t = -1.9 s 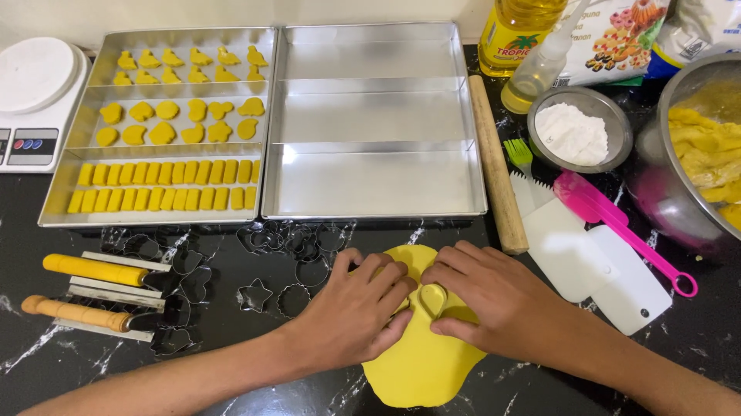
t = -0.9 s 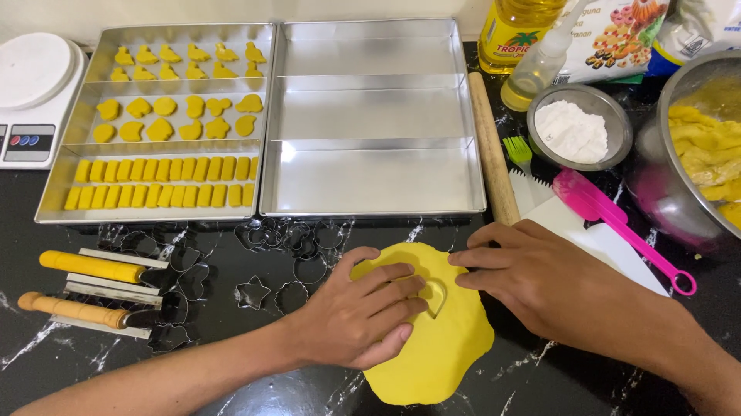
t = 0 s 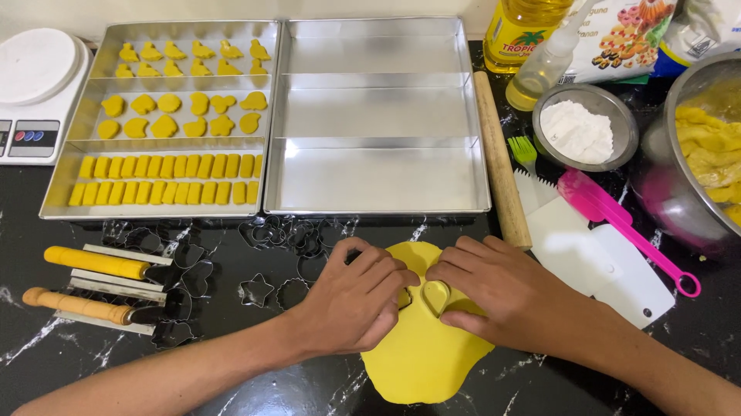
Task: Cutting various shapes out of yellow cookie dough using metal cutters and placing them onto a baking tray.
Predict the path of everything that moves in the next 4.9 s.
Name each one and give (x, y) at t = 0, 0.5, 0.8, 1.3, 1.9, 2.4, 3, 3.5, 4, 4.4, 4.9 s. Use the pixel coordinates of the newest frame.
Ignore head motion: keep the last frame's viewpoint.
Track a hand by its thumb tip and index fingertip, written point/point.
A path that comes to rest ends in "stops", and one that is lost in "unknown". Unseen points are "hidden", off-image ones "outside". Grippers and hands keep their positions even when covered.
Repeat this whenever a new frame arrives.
teardrop metal cookie cutter: (435, 297) (433, 297) (433, 296) (432, 296) (418, 258) stops
left hand: (389, 300)/(406, 279) (390, 299)/(403, 279) (389, 297)/(397, 273) (390, 300)/(401, 270) (378, 262)/(384, 235) (392, 271)/(409, 241) (402, 272)/(416, 237) (399, 269)/(412, 238) (394, 250)/(405, 233) (392, 292)/(399, 265) (406, 280)/(414, 226)
right hand: (452, 323)/(434, 280) (443, 329)/(432, 280) (442, 327)/(430, 281) (437, 328)/(431, 277) (428, 279)/(410, 235) (429, 275)/(424, 258) (427, 272)/(427, 258) (426, 274)/(424, 263) (426, 274)/(426, 262) (462, 268)/(436, 259) (428, 272)/(423, 249)

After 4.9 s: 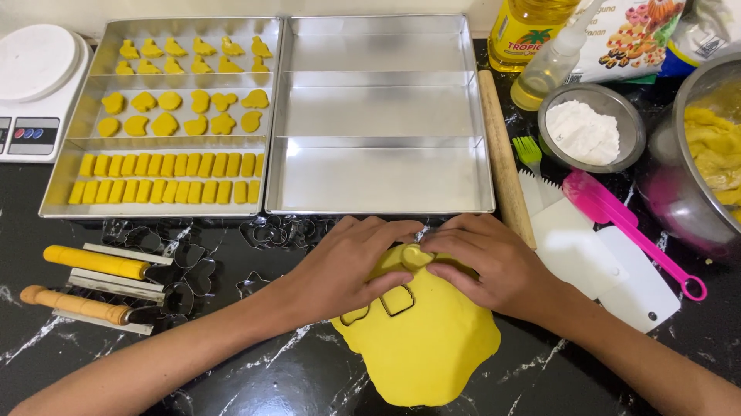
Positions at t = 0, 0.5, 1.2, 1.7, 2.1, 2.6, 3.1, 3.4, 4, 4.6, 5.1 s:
left hand: (408, 279)/(416, 225) (407, 276)/(419, 241) (408, 276)/(411, 255) (408, 271)/(414, 244) (410, 290)/(408, 263) (404, 316)/(407, 267) (405, 287)/(412, 261) (411, 280)/(410, 250) (416, 274)/(408, 257) (412, 266)/(400, 255) (410, 269)/(409, 212)
right hand: (431, 272)/(426, 248) (429, 273)/(425, 258) (429, 271)/(424, 256) (431, 273)/(428, 255) (441, 281)/(433, 267) (444, 282)/(435, 269) (442, 269)/(437, 255) (436, 271)/(446, 212) (434, 260)/(429, 180) (436, 256)/(428, 169) (432, 263)/(429, 178)

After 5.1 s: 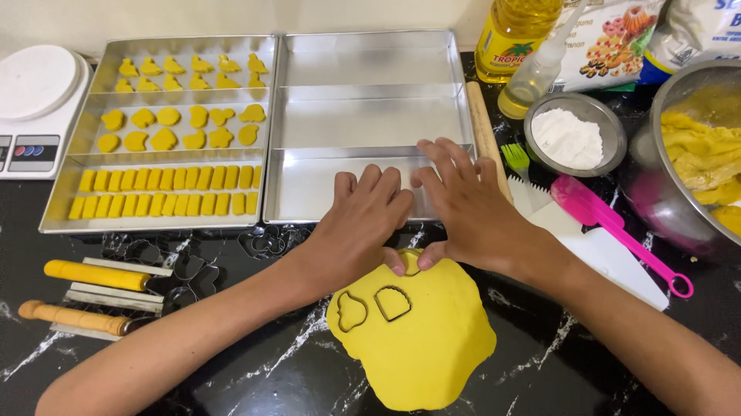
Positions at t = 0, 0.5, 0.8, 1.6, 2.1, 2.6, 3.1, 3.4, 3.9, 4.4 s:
left hand: (401, 274)/(398, 218) (395, 271)/(402, 200) (397, 273)/(400, 193) (396, 276)/(397, 199) (378, 313)/(379, 279) (369, 346)/(374, 295) (355, 364)/(362, 310) (323, 319)/(339, 274) (267, 249)/(284, 235) (285, 245)/(284, 242)
right hand: (423, 267)/(417, 183) (420, 264)/(423, 181) (422, 265)/(422, 181) (424, 269)/(422, 175) (423, 299)/(416, 274) (417, 329)/(407, 308) (420, 352)/(397, 322) (404, 340)/(386, 315) (348, 274)/(348, 260) (351, 261)/(342, 245)

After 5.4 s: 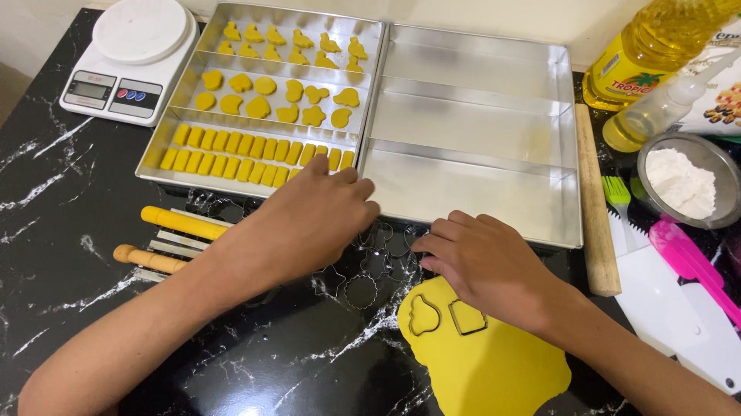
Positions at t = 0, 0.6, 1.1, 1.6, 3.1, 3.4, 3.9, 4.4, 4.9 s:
flower-shaped metal cookie cutter: (401, 266) (401, 266) (399, 266) (395, 254) (534, 281) (536, 317) (506, 334) (462, 365) (463, 365)
left hand: (339, 231)/(347, 220) (360, 258)/(386, 208) (363, 233)/(355, 224) (346, 227)/(354, 215) (425, 259)/(423, 250) (443, 266)/(434, 255) (467, 322)/(472, 312) (441, 339)/(458, 335) (425, 344)/(445, 334)
right hand: (429, 267)/(423, 253) (436, 260)/(431, 247) (413, 287)/(404, 269) (426, 269)/(409, 256) (564, 307)/(559, 292) (564, 347)/(556, 333) (535, 365)/(527, 355) (496, 392)/(477, 373) (493, 389)/(475, 369)

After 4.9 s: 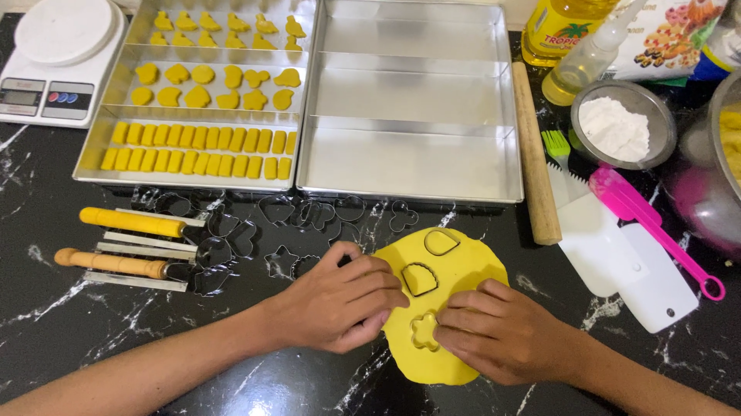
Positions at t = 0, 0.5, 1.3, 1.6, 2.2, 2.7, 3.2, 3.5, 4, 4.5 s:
left hand: (385, 315)/(401, 303) (383, 297)/(393, 285) (382, 310)/(380, 294) (390, 354)/(409, 327) (394, 370)/(421, 340) (399, 367)/(425, 339) (397, 365)/(421, 339) (418, 365)/(426, 322) (416, 365)/(417, 336) (410, 373)/(416, 349)
right hand: (455, 350)/(436, 333) (454, 350)/(439, 334) (458, 353)/(444, 338) (457, 352)/(444, 337) (461, 345)/(446, 333) (471, 350)/(442, 338) (472, 347)/(441, 334) (460, 353)/(446, 333) (439, 364)/(442, 334) (446, 367)/(446, 344)

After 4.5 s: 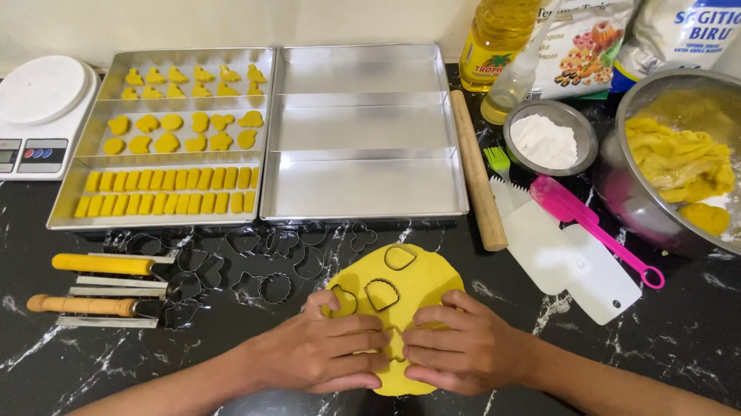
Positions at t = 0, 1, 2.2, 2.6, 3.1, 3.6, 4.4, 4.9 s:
left hand: (377, 385)/(381, 360) (374, 391)/(376, 371) (378, 378)/(377, 348) (381, 369)/(370, 346) (383, 368)/(373, 340) (385, 370)/(370, 348) (382, 370)/(382, 345) (376, 375)/(377, 356)
right hand: (412, 375)/(409, 352) (416, 375)/(408, 357) (406, 362)/(403, 328) (401, 373)/(400, 334) (403, 370)/(398, 329) (405, 365)/(400, 330) (408, 361)/(407, 337) (420, 381)/(408, 358)

